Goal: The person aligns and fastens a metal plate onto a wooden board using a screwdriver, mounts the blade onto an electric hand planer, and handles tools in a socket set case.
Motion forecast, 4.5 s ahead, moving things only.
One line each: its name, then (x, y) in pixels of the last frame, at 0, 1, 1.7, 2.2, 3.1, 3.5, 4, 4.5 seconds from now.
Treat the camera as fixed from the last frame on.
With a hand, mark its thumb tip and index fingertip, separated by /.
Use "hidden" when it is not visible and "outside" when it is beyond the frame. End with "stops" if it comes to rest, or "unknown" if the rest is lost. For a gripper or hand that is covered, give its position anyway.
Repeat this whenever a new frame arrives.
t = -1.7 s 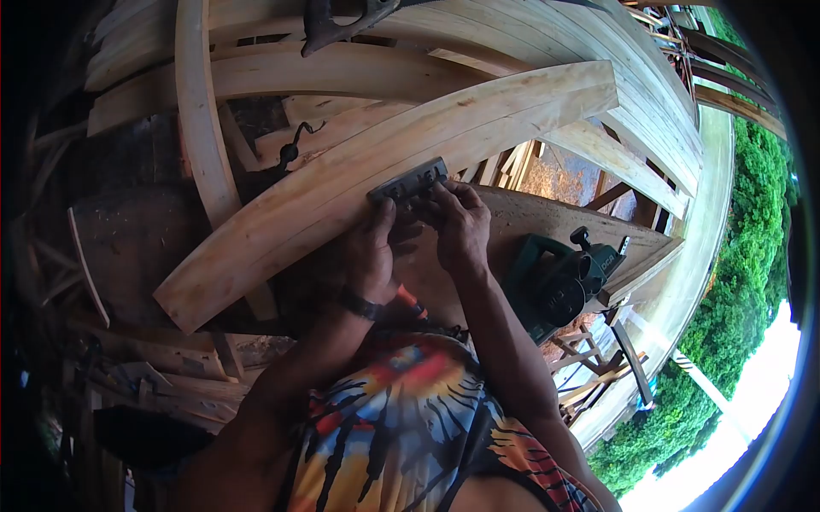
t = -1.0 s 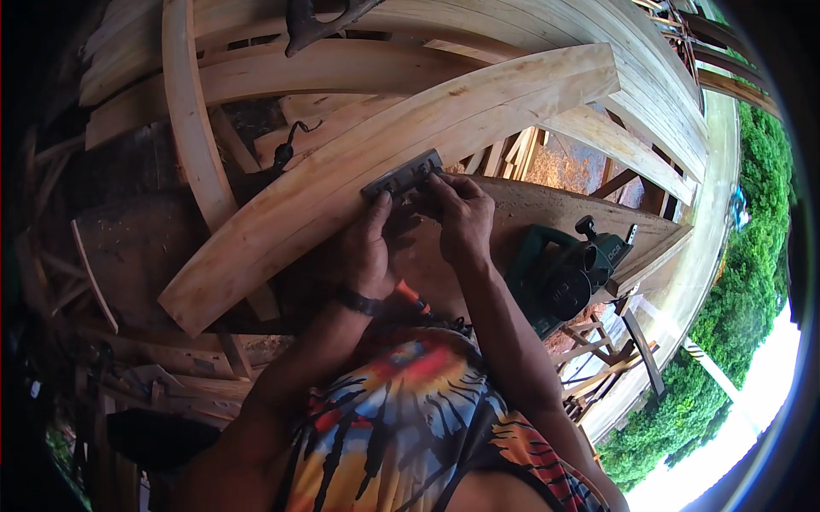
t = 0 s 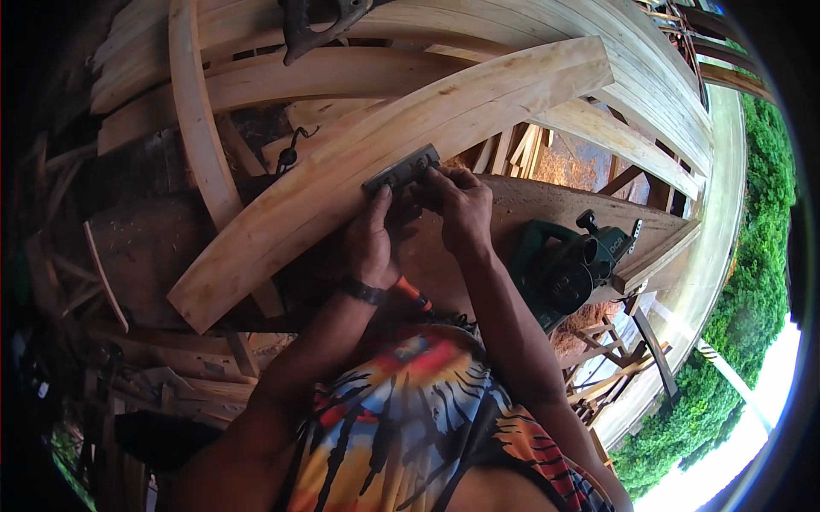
metal planer blade plate: (401, 172) (562, 313) (594, 338) (599, 333) (590, 274) stops
left hand: (383, 188)/(397, 187) (539, 314)/(533, 313) (594, 339)/(578, 339) (601, 337)/(589, 330) (601, 268)/(597, 259) (601, 269)/(599, 261) (601, 273)/(600, 268) (601, 276)/(600, 275)
right hand: (431, 168)/(428, 171) (566, 337)/(577, 333) (583, 349)/(603, 344) (588, 342)/(602, 335) (584, 290)/(581, 277) (580, 285)/(577, 272) stops

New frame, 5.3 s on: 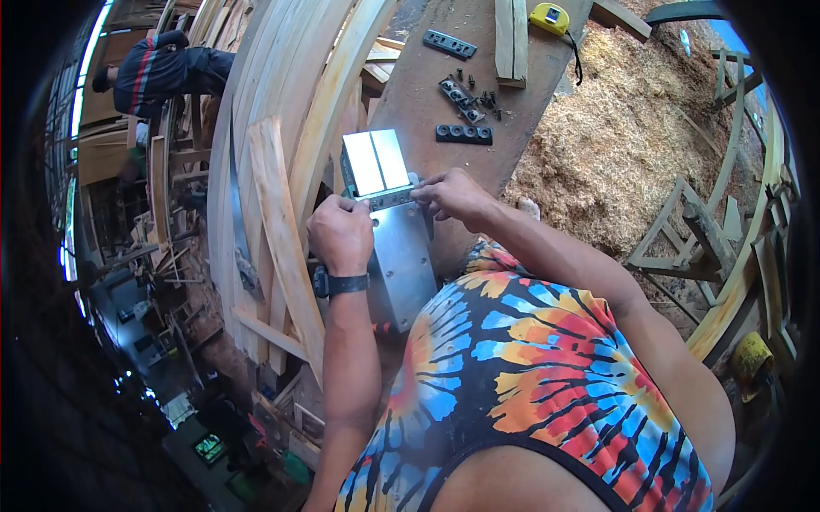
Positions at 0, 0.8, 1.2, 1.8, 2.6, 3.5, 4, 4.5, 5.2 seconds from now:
left hand: (363, 201)/(355, 212) (360, 203)/(336, 197) (363, 200)/(333, 190) (363, 201)/(336, 193) (361, 201)/(332, 195) (369, 204)/(340, 193) (364, 203)/(333, 192) (366, 204)/(336, 190) (363, 205)/(340, 192)
right hand: (411, 193)/(414, 196) (440, 230)/(412, 196) (441, 236)/(410, 193) (436, 237)/(407, 188) (419, 234)/(409, 197) (418, 227)/(411, 201) (434, 243)/(412, 193) (419, 242)/(407, 189) (415, 251)/(410, 192)

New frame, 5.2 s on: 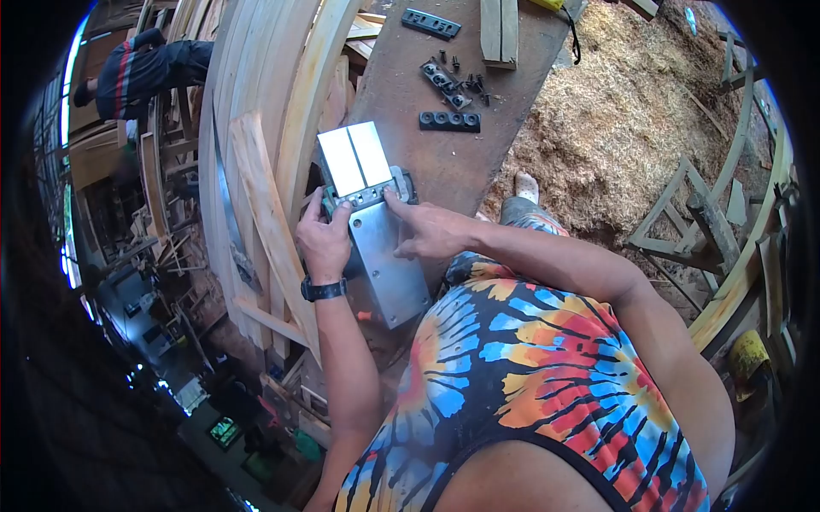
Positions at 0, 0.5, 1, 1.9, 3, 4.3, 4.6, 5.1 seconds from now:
left hand: (345, 203)/(323, 189) (344, 205)/(314, 190) (338, 321)/(322, 314) (405, 438)/(405, 434) (410, 438)/(413, 434) (332, 422)/(333, 420) (300, 414)/(302, 411) (277, 412)/(279, 412)
right hand: (399, 250)/(393, 187) (409, 239)/(401, 179) (395, 273)/(387, 251) (360, 442)/(357, 443) (358, 441)/(354, 440) (309, 421)/(305, 418) (275, 402)/(271, 399) (259, 387)/(256, 384)

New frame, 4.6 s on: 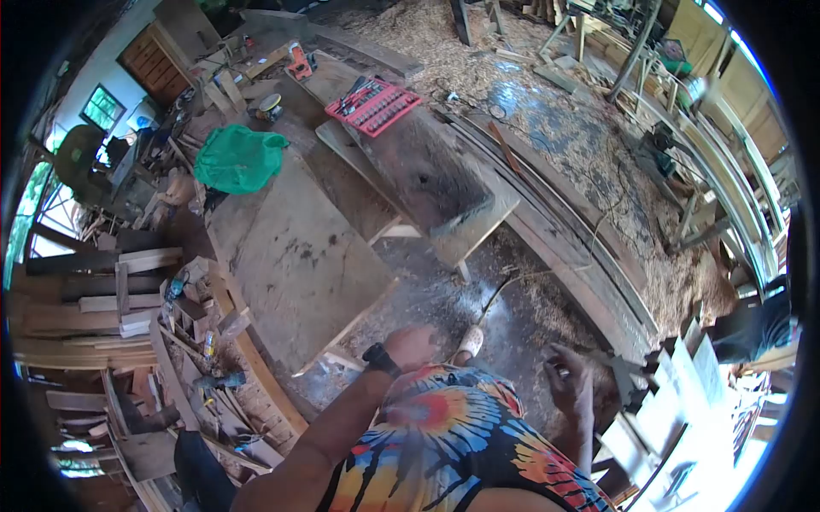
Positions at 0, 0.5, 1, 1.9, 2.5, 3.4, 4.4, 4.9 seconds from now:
red socket set case: (373, 105) (373, 105) (372, 104) (373, 108) (381, 121) (401, 146) (410, 152) (410, 152)
left hand: (436, 349)/(429, 337) (410, 198)/(406, 196) (387, 136)/(383, 135) (383, 136)/(382, 137) (399, 148)/(397, 148) (431, 170)/(425, 170) (450, 196)/(430, 215) (457, 206)/(453, 207)
right hand: (547, 366)/(553, 347) (577, 291)/(577, 276) (554, 230)/(556, 217) (533, 220)/(538, 209) (536, 211)/(539, 200) (526, 215)/(530, 204) (528, 223)/(533, 212) (459, 179)/(453, 163)

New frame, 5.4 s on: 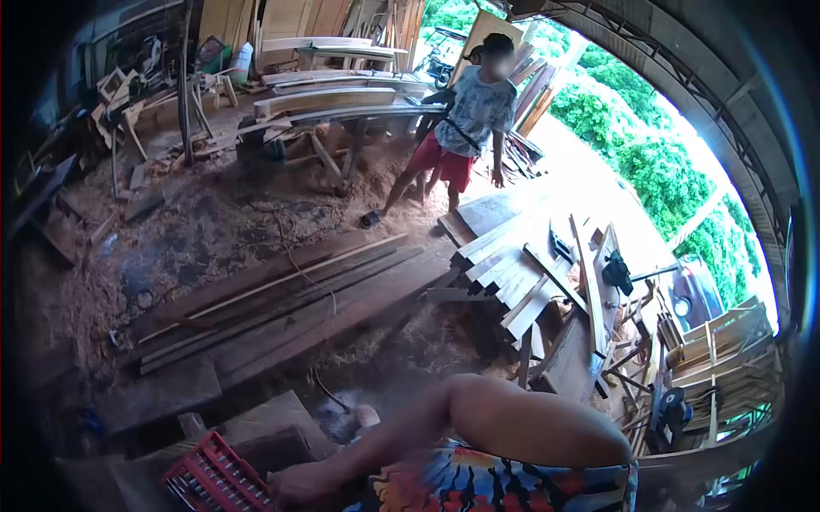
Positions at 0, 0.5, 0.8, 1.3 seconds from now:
left hand: (327, 457)/(317, 445) (335, 472)/(321, 463) (350, 485)/(334, 478) (393, 416)/(373, 413)
right hand: outside outside/(311, 505) (337, 510)/(329, 505) (377, 421)/(371, 415)

